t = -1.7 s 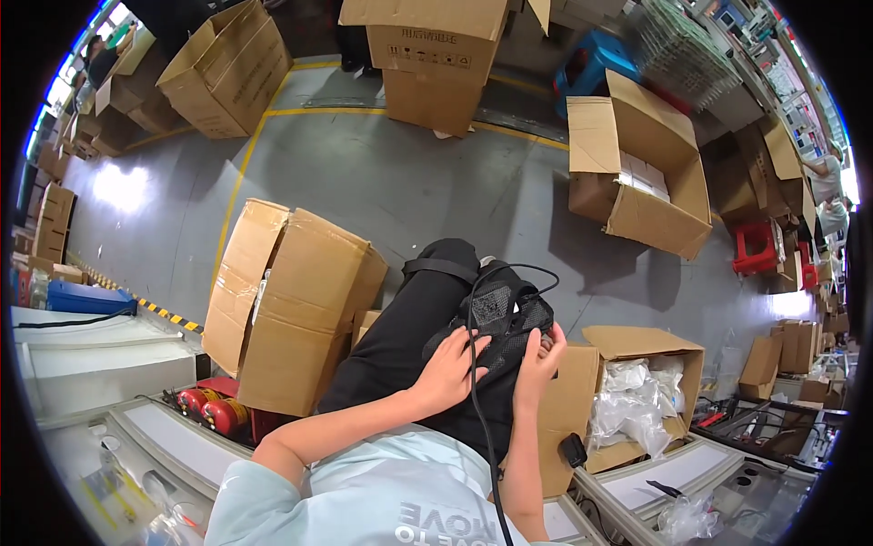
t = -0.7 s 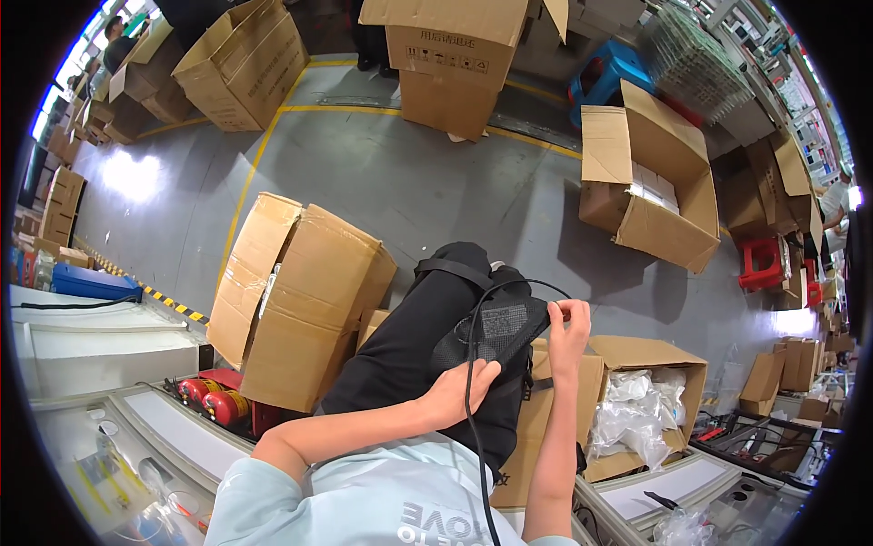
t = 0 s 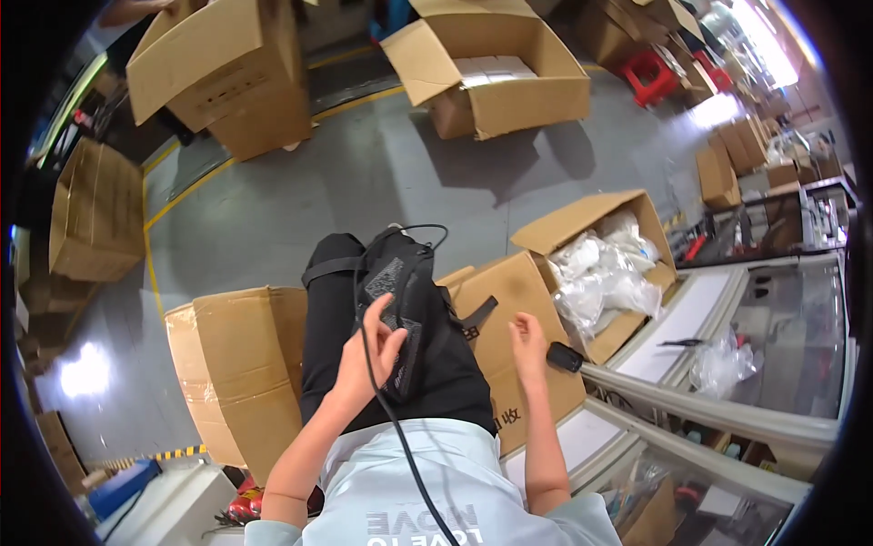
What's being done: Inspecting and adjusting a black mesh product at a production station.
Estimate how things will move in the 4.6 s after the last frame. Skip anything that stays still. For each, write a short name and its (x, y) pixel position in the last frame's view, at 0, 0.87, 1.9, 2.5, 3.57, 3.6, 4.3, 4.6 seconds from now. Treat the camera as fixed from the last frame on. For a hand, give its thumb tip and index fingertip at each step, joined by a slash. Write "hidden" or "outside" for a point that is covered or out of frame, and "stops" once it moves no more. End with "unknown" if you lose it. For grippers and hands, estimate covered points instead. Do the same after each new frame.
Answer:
black mesh waist bag: (400, 303) (406, 301) (409, 294) (398, 312) (397, 318) (393, 316) (353, 380) (396, 426)
small black rectangular device: (565, 358) (470, 298) (473, 289) (423, 280) (531, 351) stops
left hand: (403, 336)/(386, 297) (403, 314)/(398, 294) (385, 237)/(373, 205) (405, 231)/(405, 246) (419, 251)/(414, 252) (413, 249)/(409, 250) (240, 346)/(253, 337) (301, 405)/(307, 402)
right hand: (512, 327)/(519, 317) (471, 304)/(474, 291) (452, 297)/(463, 298) (407, 294)/(421, 281) (441, 315)/(453, 313) (440, 311)/(450, 310) (648, 302)/(636, 294) (660, 346)/(644, 345)

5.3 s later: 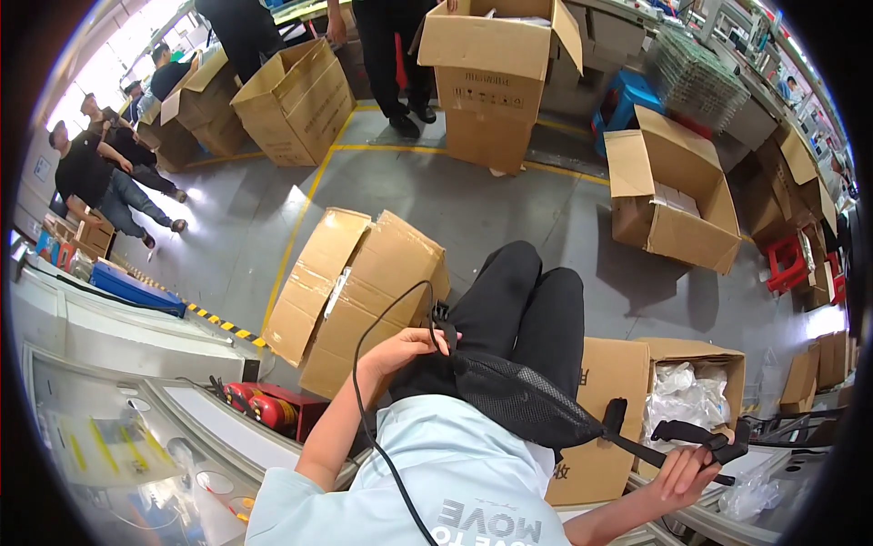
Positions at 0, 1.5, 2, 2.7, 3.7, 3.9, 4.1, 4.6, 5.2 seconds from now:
black mesh waist bag: (518, 400) (520, 383) (475, 349) (430, 319) (610, 240) (639, 253) (659, 265) (670, 248) (668, 278)
left hand: (436, 353)/(442, 357) (403, 288)/(397, 264) (330, 257)/(318, 232) (297, 243)/(289, 222) (477, 92)/(481, 72) (513, 102)/(520, 82) (553, 99)/(559, 82) (622, 103)/(629, 88) (671, 119)/(675, 115)
right hand: (719, 469)/(706, 456) (729, 417)/(729, 405) (735, 354)/(725, 349) (689, 312)/(683, 310) (800, 316)/(802, 298) (806, 336)/(809, 322) (807, 340)/(808, 329) (784, 312)/(787, 302) (797, 333)/(801, 325)

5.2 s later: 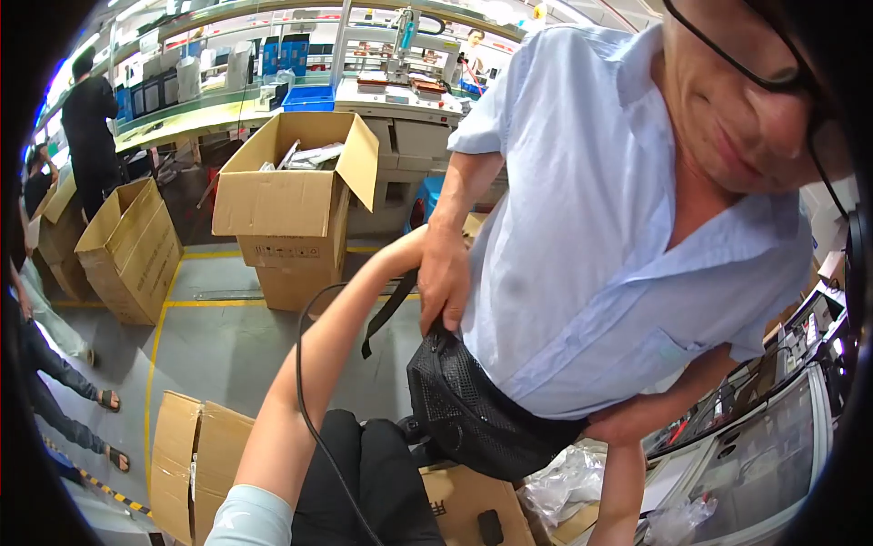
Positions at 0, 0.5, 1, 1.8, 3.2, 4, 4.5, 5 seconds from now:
black mesh waist bag: (477, 416) (468, 435) (443, 421) (440, 423) (354, 489) (372, 467) (373, 476) (367, 477)
left hand: (452, 249)/(459, 239) (529, 279)/(528, 269) (576, 339)/(577, 327) (465, 241)/(462, 230) (226, 402)/(224, 394) (271, 420)/(274, 415) (268, 409)/(278, 408) (255, 399)/(260, 399)
right hand: (652, 396)/(656, 381) (660, 420)/(663, 412) (663, 436)/(659, 435) (691, 395)/(675, 385) (563, 491)/(560, 481) (554, 483)/(542, 470) (558, 481)/(551, 471) (575, 467)/(568, 458)

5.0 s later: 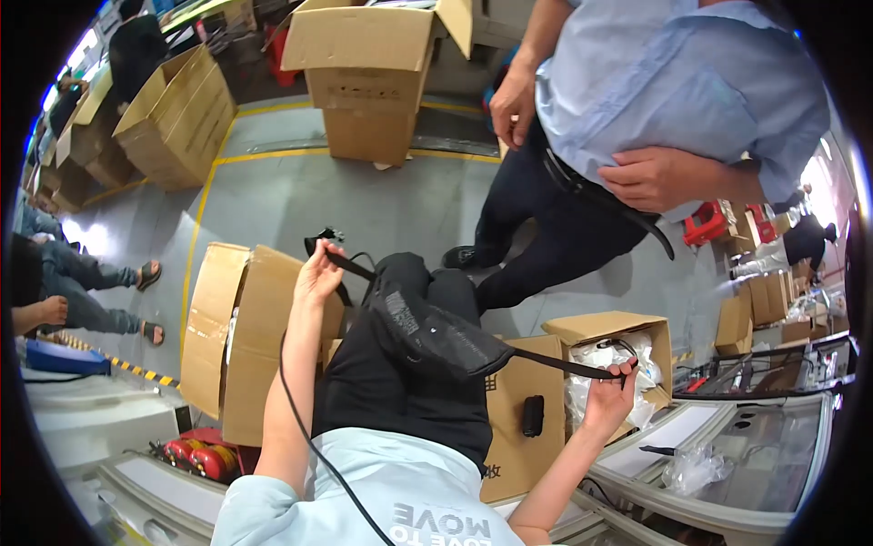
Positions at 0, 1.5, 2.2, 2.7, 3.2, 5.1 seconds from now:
black mesh waist bag: (434, 334) (452, 362) (417, 381) (497, 389) (567, 373) (561, 267)
left hand: (315, 240)/(321, 241) (272, 218)/(268, 202) (247, 253)/(257, 254) (309, 189)/(310, 162) (421, 126)/(441, 123) (624, 119)/(627, 122)
right hand: (638, 372)/(634, 360) (686, 401)/(687, 383) (663, 410)/(662, 395) (734, 453)/(738, 439) (736, 401)/(728, 405) unknown

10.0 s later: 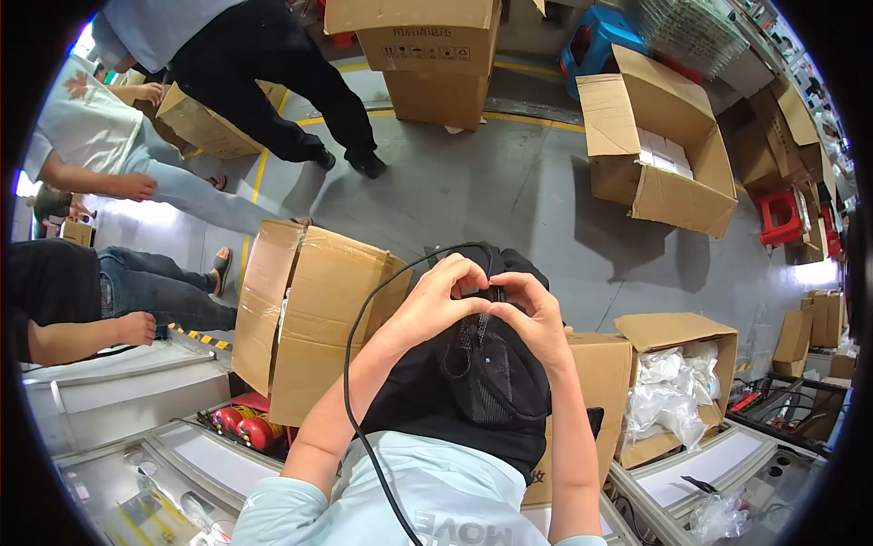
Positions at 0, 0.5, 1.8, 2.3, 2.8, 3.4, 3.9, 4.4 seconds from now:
left hand: (486, 302)/(480, 283) (481, 289)/(478, 284) (483, 293)/(481, 264) (503, 285)/(503, 257) (506, 286)/(503, 262) (508, 285)/(508, 261) (487, 283)/(492, 264) (490, 274)/(483, 269)
right hand: (493, 307)/(497, 279) (496, 290)/(491, 271) (504, 279)/(508, 257) (551, 267)/(555, 248) (571, 259)/(569, 247) (525, 293)/(532, 268) (518, 293)/(523, 269) (498, 285)/(506, 261)

